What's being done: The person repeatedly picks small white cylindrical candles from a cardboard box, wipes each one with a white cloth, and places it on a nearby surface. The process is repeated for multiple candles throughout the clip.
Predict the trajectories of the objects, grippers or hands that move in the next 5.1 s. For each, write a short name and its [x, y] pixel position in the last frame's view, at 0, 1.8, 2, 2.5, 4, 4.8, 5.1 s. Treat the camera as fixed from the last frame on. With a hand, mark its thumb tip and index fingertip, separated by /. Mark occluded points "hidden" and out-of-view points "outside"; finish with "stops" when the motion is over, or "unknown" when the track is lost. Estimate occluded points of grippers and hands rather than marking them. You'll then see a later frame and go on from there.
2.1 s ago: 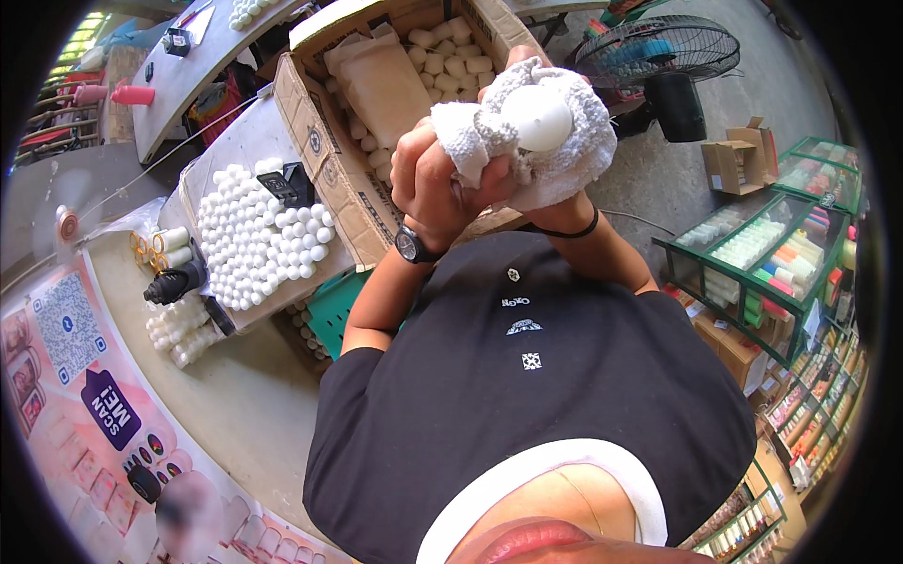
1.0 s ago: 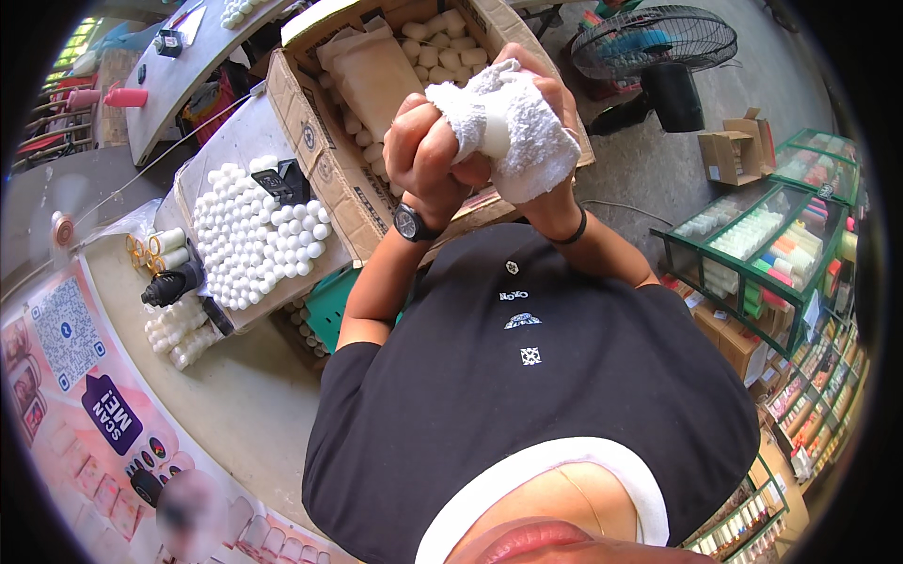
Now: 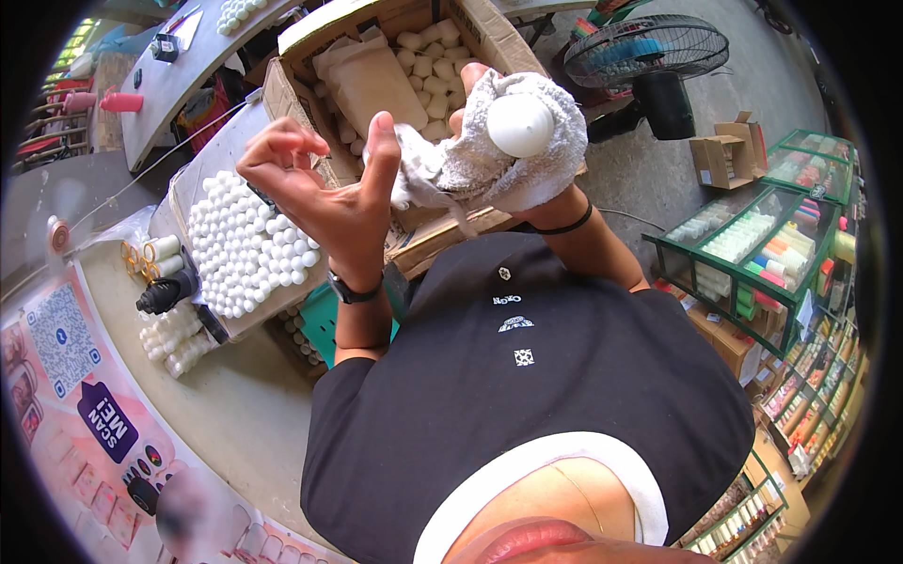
white terry cloth: [515, 162] [532, 150] [465, 161] [492, 175] [461, 130] [441, 126] [438, 155]
small white candle: [519, 124] [279, 156] [279, 156] hidden hidden hidden hidden
small white candle: hidden hidden hidden hidden [499, 110] [475, 118] [466, 122]
left hand: [400, 126]/[308, 120] [249, 111]/[245, 111] [412, 134]/[388, 85] [419, 126]/[429, 107] [432, 155]/[450, 122] [411, 98]/[416, 87] [441, 141]/[446, 126]
right hand: [507, 111]/[483, 101] [509, 165]/[503, 127] [449, 169]/[434, 140] [499, 154]/[471, 157] [523, 98]/[497, 81] [467, 102]/[459, 94] [492, 115]/[466, 91]

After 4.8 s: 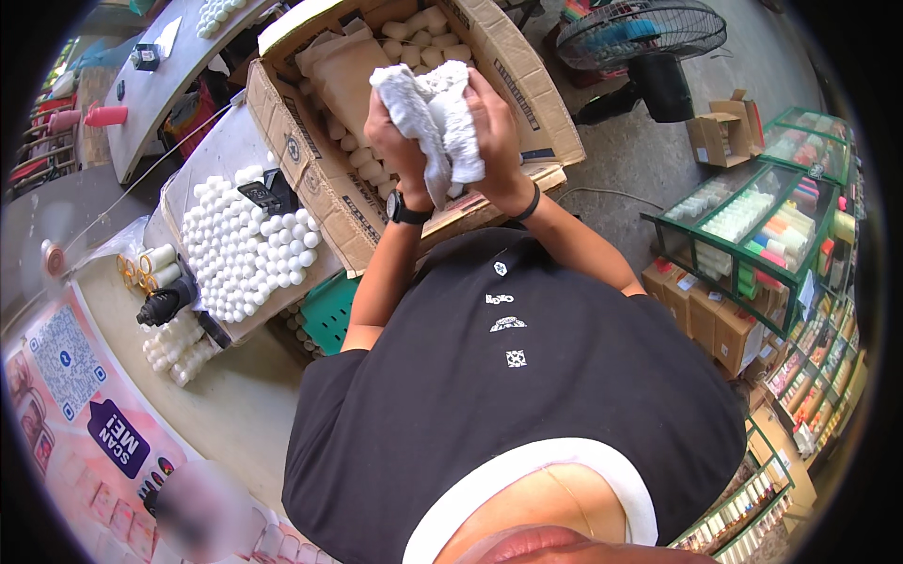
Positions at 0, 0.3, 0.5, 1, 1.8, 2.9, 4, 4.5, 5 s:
white terry cloth: [435, 120] [432, 150] [440, 132] [460, 145] [451, 151] [458, 110] [420, 121] [418, 144] [407, 141]
small white candle: [470, 110] [460, 114] [469, 123] [442, 125] [442, 126] hidden hidden [381, 122] [394, 124]
left hand: [401, 91]/[406, 80] [435, 135]/[439, 119] [445, 125]/[431, 103] [448, 146]/[441, 127] [471, 152]/[443, 112] [434, 104]/[440, 97] [399, 97]/[400, 89] [376, 124]/[409, 102] [413, 137]/[426, 111]
right hand: [461, 94]/[451, 85] [488, 106]/[459, 81] [486, 107]/[462, 88] [512, 98]/[481, 76] [502, 127]/[490, 79] [431, 112]/[438, 90] [420, 95]/[397, 105] [481, 97]/[437, 95] [435, 128]/[427, 110]

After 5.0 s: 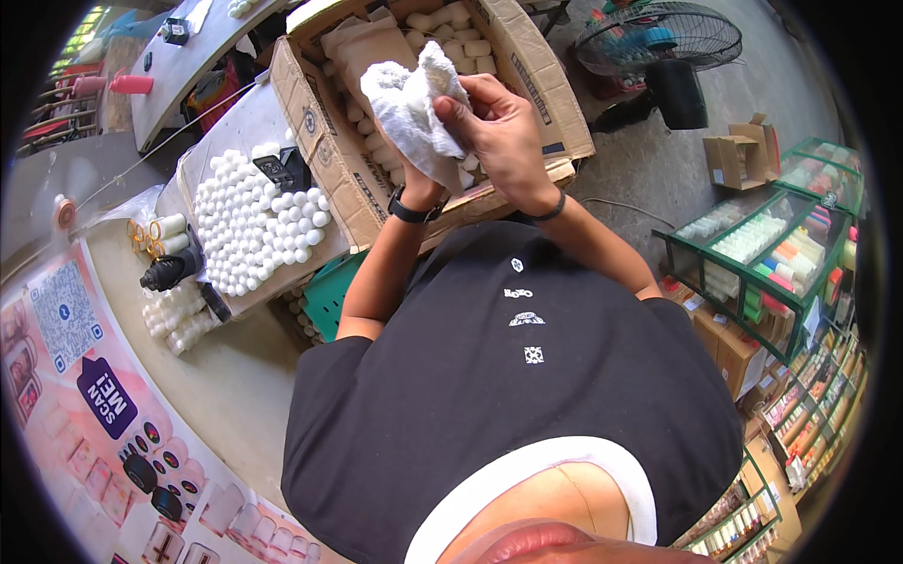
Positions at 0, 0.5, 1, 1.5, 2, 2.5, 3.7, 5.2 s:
white terry cloth: [419, 116] [440, 109] [450, 122] [428, 126] [429, 126] [429, 129] [433, 126] [433, 119]
small white candle: [409, 101] [421, 104] [433, 108] [434, 102] [437, 105] [440, 103] [425, 102] hidden
left hand: [426, 114]/[440, 93] [437, 92]/[443, 87] [476, 117]/[465, 89] [435, 112]/[420, 103] [409, 87]/[412, 86] [423, 80]/[424, 83] [444, 124]/[441, 84] [466, 102]/[472, 88]
right hand: [445, 101]/[440, 86] [452, 75]/[450, 81] [496, 56]/[467, 49] [471, 115]/[466, 103] [471, 119]/[468, 111] [472, 112]/[469, 105] [482, 56]/[464, 63] [460, 118]/[455, 99]

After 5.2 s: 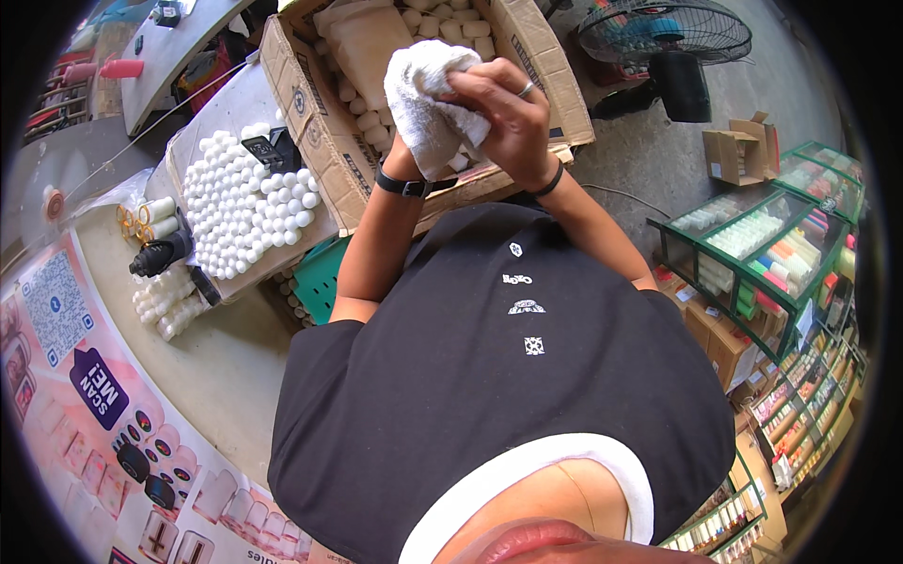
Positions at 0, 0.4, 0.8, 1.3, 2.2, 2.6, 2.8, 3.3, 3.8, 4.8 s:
white terry cloth: [427, 99] [425, 106] [426, 103] [412, 109] [461, 120] [459, 137] [444, 117] [461, 84] [482, 68] [566, 81]
small white candle: hidden [429, 76] [434, 74] [441, 72] [439, 94] [324, 123] [242, 188] [274, 252] hidden hidden
white plastic packet with red label: [361, 42] [361, 42] [361, 42] [361, 42] [361, 42] [361, 42] [361, 42] [361, 42] [361, 42] [429, 23]
left hand: [463, 81]/[470, 67] [449, 75]/[454, 66] [467, 101]/[462, 75] [443, 77]/[444, 62] [468, 110]/[456, 57] [349, 133]/[313, 107] [264, 181]/[227, 183] [285, 248]/[263, 255] [229, 202]/[195, 212] [412, 70]/[390, 45]
right hand: [456, 98]/[452, 78] [500, 64]/[495, 48] [459, 61]/[457, 54] [444, 103]/[457, 53] [463, 86]/[446, 81] [501, 94]/[477, 62] [468, 91]/[465, 81] [513, 43]/[489, 41] [499, 40]/[461, 34] [599, 79]/[558, 60]

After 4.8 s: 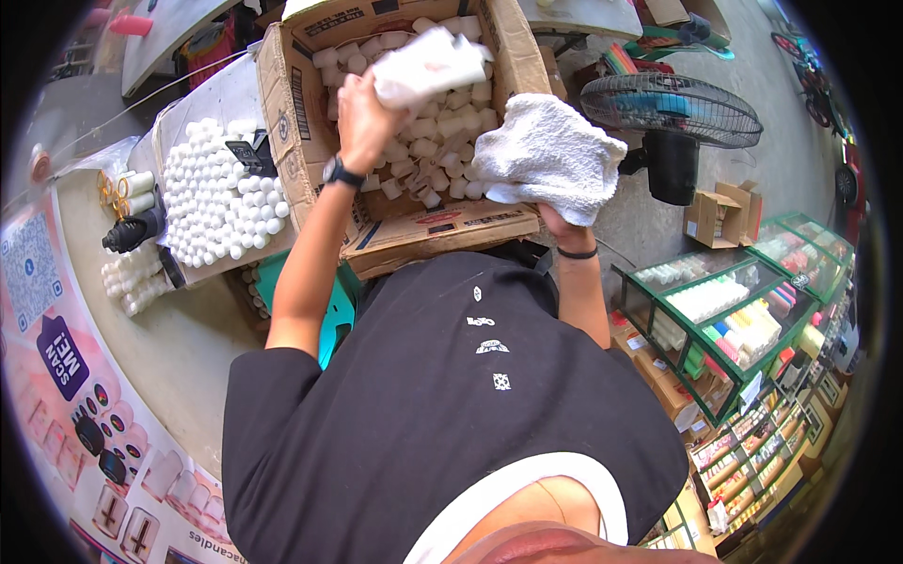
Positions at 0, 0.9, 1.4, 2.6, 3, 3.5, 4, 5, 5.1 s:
white terry cloth: [550, 158] [538, 158] [491, 132] [474, 155] [434, 154] [410, 199] [435, 198] [457, 160] [463, 169]
small white candle: hidden hidden [476, 104] hidden [354, 125] hidden hidden hidden hidden
white plastic packet with red label: [427, 68] [380, 238] stops
left hand: [401, 109]/[385, 79] [427, 51]/[401, 44] [478, 151]/[447, 112] [448, 181]/[426, 125] [371, 144]/[348, 122] [350, 155]/[357, 152] [371, 163]/[372, 171] [434, 139]/[419, 134] [435, 141]/[426, 136]
right hand: [584, 165]/[549, 132] [535, 161]/[525, 125] [493, 126]/[472, 96] [433, 165]/[449, 114] [418, 156]/[415, 114] [364, 198]/[387, 122] [381, 189]/[405, 138] [412, 159]/[410, 136] [415, 164]/[411, 144]

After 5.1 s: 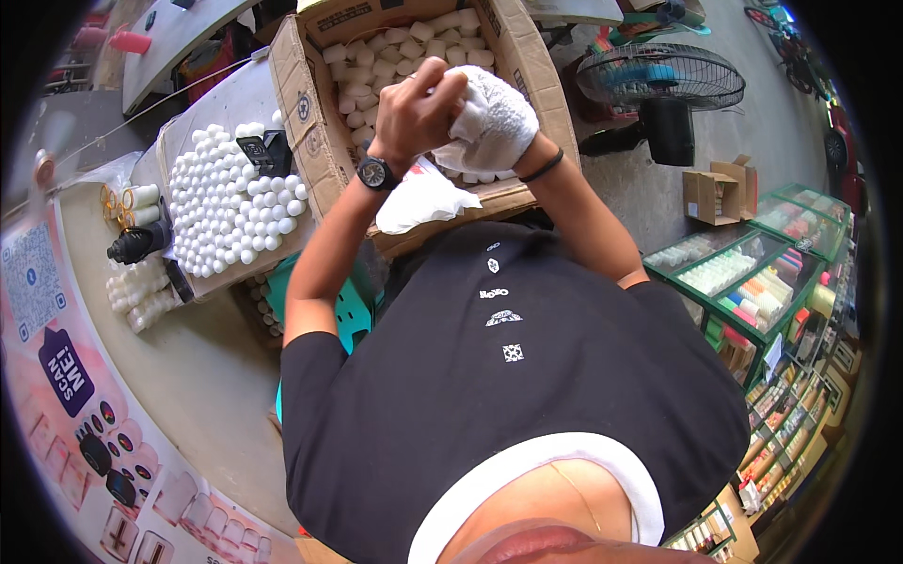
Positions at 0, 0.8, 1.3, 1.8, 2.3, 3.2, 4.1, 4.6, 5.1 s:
white terry cloth: [490, 121] [474, 121] [508, 111] [502, 116] [484, 126] [479, 115] [458, 122] [496, 114] [502, 124]
small white candle: hidden [419, 83] [408, 90] [393, 98] [443, 129] [222, 249] [247, 188] hidden hidden
left hand: [463, 96]/[456, 89] [408, 85]/[419, 71] [442, 100]/[417, 63] [431, 108]/[386, 63] [471, 147]/[442, 100] [228, 243]/[216, 249] [255, 187]/[241, 183] [225, 165]/[227, 179] [416, 77]/[398, 80]
right hand: [442, 124]/[439, 103] [471, 89]/[462, 78] [477, 115]/[490, 61] [471, 123]/[491, 64] [456, 84]/[451, 76] [509, 83]/[494, 73] [439, 140]/[411, 113] [458, 135]/[444, 93] [474, 122]/[469, 85]

